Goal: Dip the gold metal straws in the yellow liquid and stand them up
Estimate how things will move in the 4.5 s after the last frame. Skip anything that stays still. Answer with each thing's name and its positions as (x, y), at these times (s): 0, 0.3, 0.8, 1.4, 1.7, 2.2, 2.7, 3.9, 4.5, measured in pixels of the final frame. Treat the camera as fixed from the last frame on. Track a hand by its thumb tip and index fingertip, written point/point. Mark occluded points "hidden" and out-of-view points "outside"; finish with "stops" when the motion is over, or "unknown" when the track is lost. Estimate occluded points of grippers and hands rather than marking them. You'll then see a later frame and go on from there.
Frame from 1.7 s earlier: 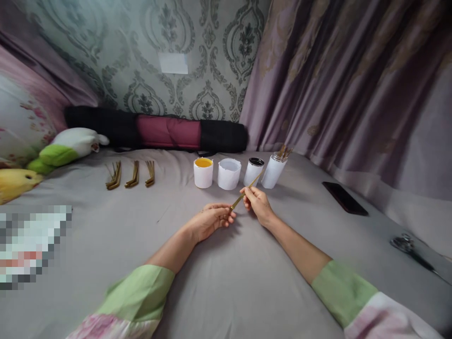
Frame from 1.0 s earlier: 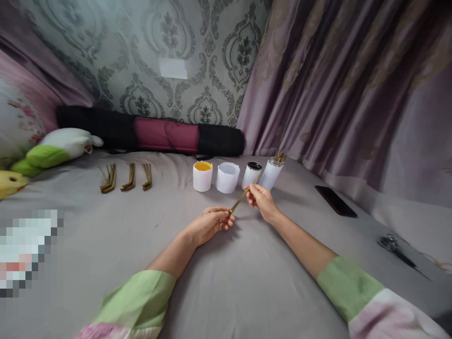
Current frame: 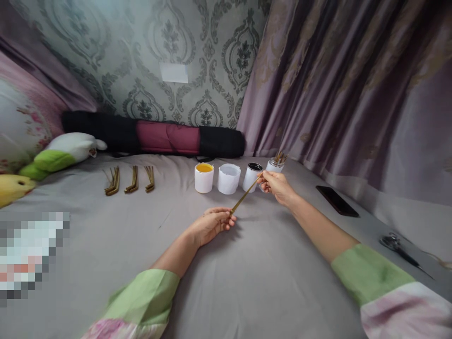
gold metal straw: (246, 195) (245, 195) (246, 194) (253, 186) (259, 179) (268, 162) (270, 149) (260, 160) (258, 164)
right hand: (263, 171)/(258, 177) (263, 169)/(259, 176) (262, 170)/(260, 175) (272, 160)/(269, 165) (278, 153)/(275, 159) (283, 135)/(282, 141) (287, 121)/(283, 129) (264, 143)/(262, 148) (259, 150)/(258, 155)

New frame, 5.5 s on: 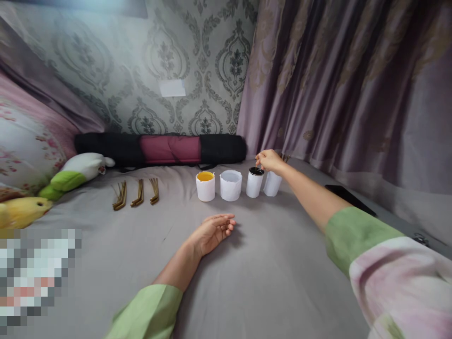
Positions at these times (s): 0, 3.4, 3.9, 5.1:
left hand: (230, 219)/(233, 217) (212, 210)/(214, 208) (190, 200)/(189, 201) (152, 193)/(153, 193)

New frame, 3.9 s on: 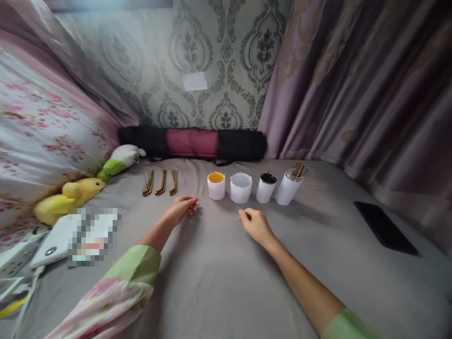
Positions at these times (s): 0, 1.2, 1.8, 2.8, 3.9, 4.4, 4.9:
left hand: (199, 200)/(199, 200) (170, 187)/(172, 186) (175, 188)/(174, 187) unknown

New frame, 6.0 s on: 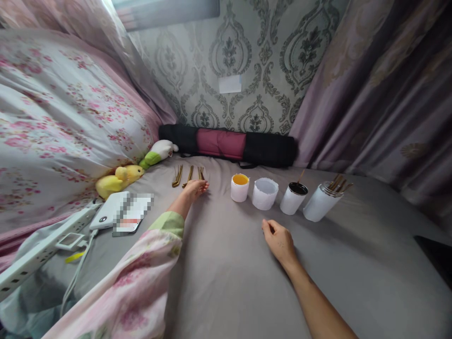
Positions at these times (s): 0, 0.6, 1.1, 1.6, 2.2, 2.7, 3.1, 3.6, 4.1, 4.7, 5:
gold metal straw: (202, 177) (205, 180) (211, 184) (216, 185) (223, 182) (237, 182) (252, 187) (263, 208) (271, 215) (275, 215) (276, 216)
left hand: (207, 183)/(207, 182) (211, 190)/(212, 188) (218, 194)/(219, 193) (227, 199)/(228, 197) (233, 205)/(236, 200) (238, 211)/(243, 205) (239, 215)/(246, 209) (242, 220)/(249, 213) (246, 223)/(251, 216) stops
right hand: (265, 221)/(263, 230) (264, 221)/(263, 231) (264, 221)/(263, 230) (265, 221)/(263, 230) (266, 221)/(263, 229) (268, 220)/(263, 223) (269, 220)/(264, 219) (267, 220)/(264, 214) (267, 218)/(265, 211) (269, 217)/(264, 214) (269, 217)/(265, 215)

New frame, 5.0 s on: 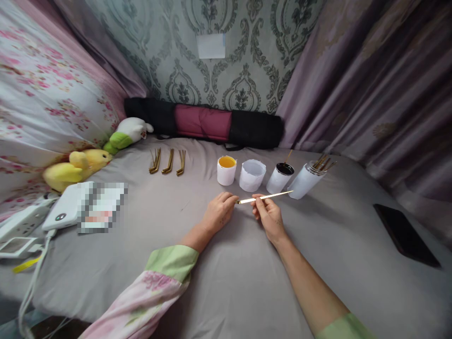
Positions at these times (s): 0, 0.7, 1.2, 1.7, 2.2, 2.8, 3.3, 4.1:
left hand: (234, 204)/(240, 199) (236, 200)/(239, 199) (241, 201)/(243, 201) (243, 203)/(248, 204) (246, 207)/(250, 208) stops
right hand: (258, 199)/(254, 197) (264, 198)/(259, 196) (268, 197)/(261, 196) (268, 197)/(260, 197) (268, 197)/(260, 197) (267, 197)/(260, 197) (273, 196)/(264, 196) (299, 192)/(288, 191)

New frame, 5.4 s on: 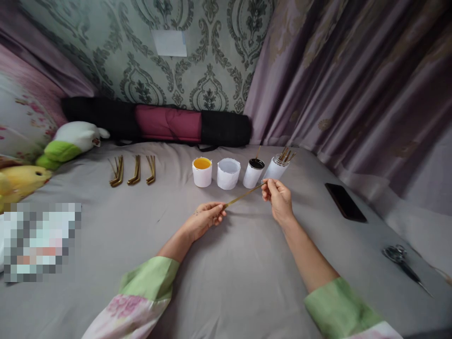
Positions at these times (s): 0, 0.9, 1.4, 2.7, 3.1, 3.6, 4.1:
gold metal straw: (244, 195) (267, 179) (279, 159) (267, 153) (264, 156) (261, 158) (260, 159)
left hand: (223, 206)/(227, 206) (216, 203)/(219, 200) (214, 201)/(218, 199) stops
right hand: (270, 180)/(264, 182) (295, 160)/(290, 164) (312, 137)/(305, 143) (278, 137)/(273, 140) (271, 142)/(265, 145) (267, 146)/(262, 151) (264, 149)/(260, 154)

